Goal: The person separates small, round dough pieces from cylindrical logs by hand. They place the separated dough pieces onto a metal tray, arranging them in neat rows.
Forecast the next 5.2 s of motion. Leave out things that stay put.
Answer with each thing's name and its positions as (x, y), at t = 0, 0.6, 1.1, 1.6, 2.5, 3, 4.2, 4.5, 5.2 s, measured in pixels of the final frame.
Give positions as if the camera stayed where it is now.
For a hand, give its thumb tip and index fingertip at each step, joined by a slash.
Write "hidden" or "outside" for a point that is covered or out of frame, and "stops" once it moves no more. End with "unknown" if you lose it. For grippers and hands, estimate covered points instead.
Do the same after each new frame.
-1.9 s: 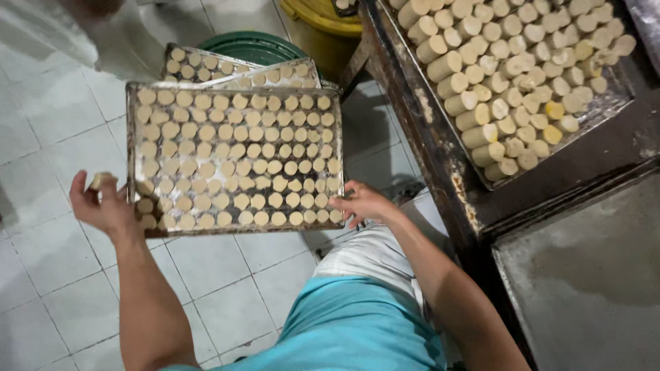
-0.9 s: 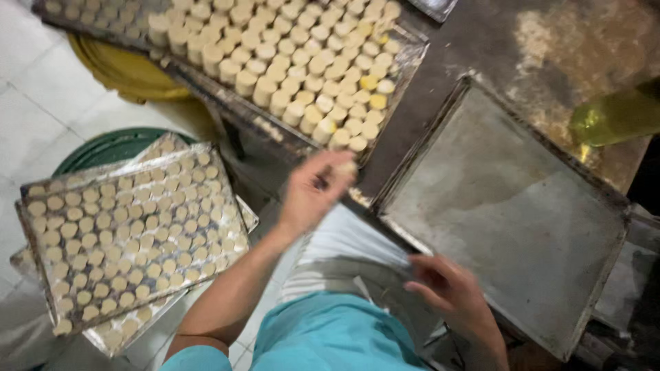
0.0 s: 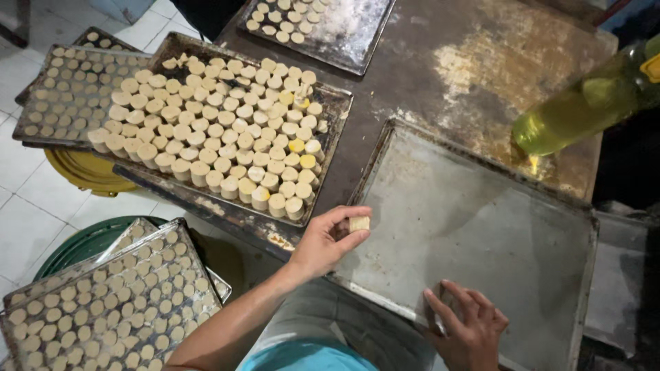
short sliced dough log: (359, 224) (368, 246) (354, 247) (350, 245) (370, 251) (374, 255) (405, 258) (413, 267) (433, 277)
left hand: (367, 235)/(372, 212) (370, 259)/(380, 237) (359, 257)/(366, 234) (352, 257)/(357, 236) (368, 264)/(377, 244) (374, 269)/(385, 247) (403, 272)/(414, 253) (410, 279)/(422, 262) (430, 288)/(428, 275)
right hand: (424, 333)/(430, 297) (405, 276)/(413, 258) (366, 255)/(370, 246) (362, 259)/(366, 253) (375, 268)/(382, 259) (389, 268)/(400, 262) (412, 274)/(424, 267) (416, 280)/(421, 272) (447, 290)/(455, 291)

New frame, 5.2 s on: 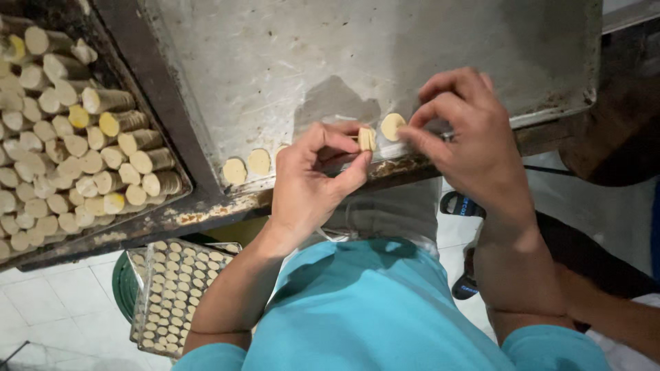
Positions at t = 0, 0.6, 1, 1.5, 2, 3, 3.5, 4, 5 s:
short sliced dough log: (365, 139) (385, 134) (436, 140) (475, 127) hidden hidden hidden hidden hidden
left hand: (369, 158)/(356, 144) (384, 152)/(375, 148) (432, 159)/(429, 155) (461, 144)/(464, 138) (468, 144)/(477, 127) (448, 143)/(449, 132) (468, 143)/(473, 129) (469, 135)/(473, 124) (484, 143)/(481, 122)
right hand: (398, 136)/(413, 127) (436, 129)/(450, 126) (464, 134)/(476, 126) (487, 146)/(494, 135) (531, 119)/(541, 121) (456, 143)/(464, 139) (490, 137)/(499, 136) (580, 114)/(584, 116) (544, 129)/(544, 122)

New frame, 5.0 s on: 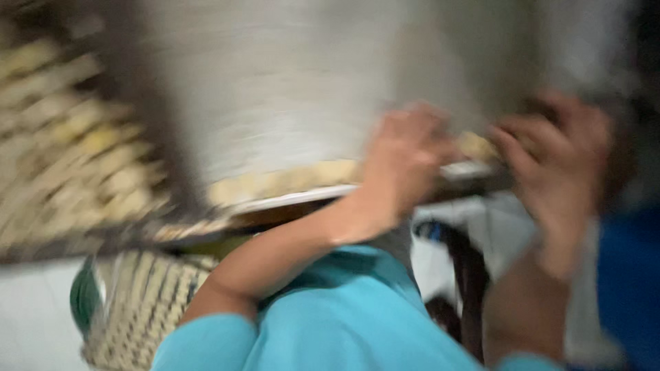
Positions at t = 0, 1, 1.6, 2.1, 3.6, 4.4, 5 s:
pale sliced dough log: hidden (138, 143) (171, 198) (191, 195) (241, 180) (305, 161) (334, 156)
left hand: (455, 161)/(452, 141) (177, 143)/(163, 110) (199, 197)/(191, 173) (218, 197)/(212, 170) (262, 188)/(255, 158) (313, 174)/(316, 145) (339, 171)/(342, 142)
right hand: (507, 151)/(507, 144) (261, 162)/(259, 139) (217, 192)/(213, 188) (253, 177)/(255, 169) (290, 160)/(302, 148) (335, 163)/(345, 148) (357, 156)/(363, 145)

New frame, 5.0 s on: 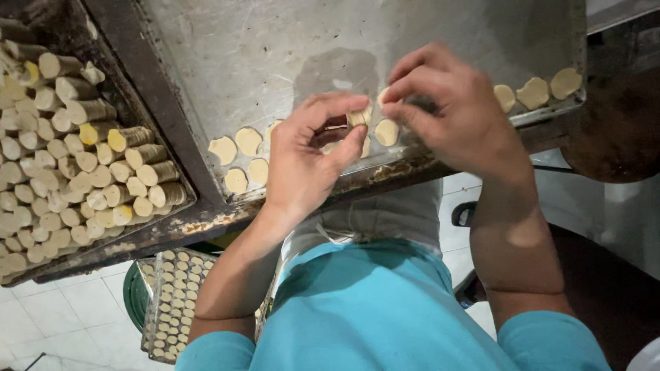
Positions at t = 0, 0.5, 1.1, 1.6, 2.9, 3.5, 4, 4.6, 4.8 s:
pale sliced dough log: (358, 116) (363, 109) (395, 101) (439, 96) (488, 87) (387, 85) (225, 151) (207, 160) (224, 148)
left hand: (364, 134)/(365, 103) (372, 120)/(376, 93) (393, 109)/(397, 75) (435, 111)/(439, 80) (481, 96)/(476, 96) (385, 108)/(378, 75) (236, 164)/(230, 162) (208, 167)/(206, 164) (217, 164)/(219, 158)
right hand: (381, 116)/(387, 104) (432, 89)/(442, 86) (446, 94)/(455, 89) (466, 99)/(475, 88) (519, 76)/(539, 72) (566, 59)/(582, 43) (225, 162)/(223, 155) (236, 136)/(245, 134) (235, 151)/(241, 138)

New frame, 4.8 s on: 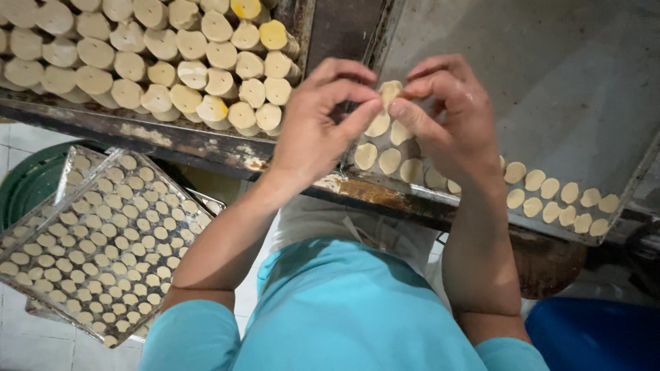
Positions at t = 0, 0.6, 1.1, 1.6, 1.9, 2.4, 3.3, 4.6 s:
yellow-topped sliced dough log: (275, 36) (275, 36) outside (443, 99) (447, 113) (484, 108) (545, 124) (638, 147)
left hand: (376, 106)/(377, 101) (411, 115)/(411, 101) (289, 44)/(287, 25) (428, 118)/(442, 76) (441, 127)/(453, 96) (474, 125)/(481, 97) (516, 136)/(536, 105) (596, 150)/(616, 130)
right hand: (393, 106)/(405, 98) (455, 111)/(461, 110) (443, 113)/(452, 98) (437, 121)/(445, 106) (458, 130)/(463, 123) (496, 123)/(502, 124) (525, 133)/(535, 125) (609, 154)/(621, 149)

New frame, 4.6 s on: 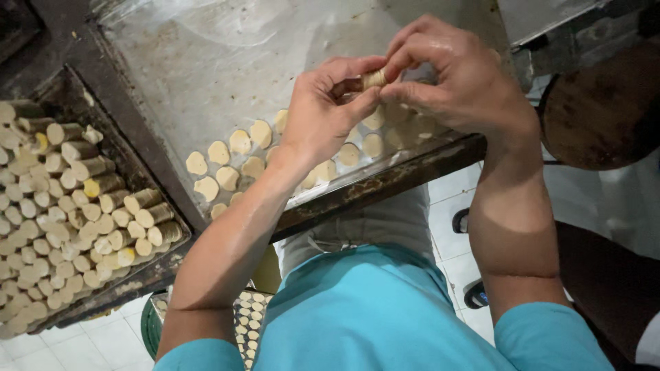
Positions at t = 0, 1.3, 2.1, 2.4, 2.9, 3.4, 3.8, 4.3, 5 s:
yellow-topped sliced dough log: (373, 79) (441, 55) (209, 130) (165, 155) (188, 154) (207, 140) (229, 123) (238, 100) (278, 76)
left hand: (379, 92)/(382, 63) (440, 65)/(444, 41) (220, 138)/(211, 113) (177, 158)/(160, 152) (202, 158)/(196, 162) (216, 146)/(213, 150) (239, 130)/(237, 130) (245, 110)/(248, 108) (286, 97)/(285, 82)
right hand: (389, 87)/(399, 72) (464, 57)/(472, 52) (282, 84)/(287, 78) (211, 136)/(218, 131) (210, 153)/(213, 143) (233, 132)/(235, 126) (258, 107)/(264, 101) (278, 87)/(285, 78) (297, 77)/(300, 77)

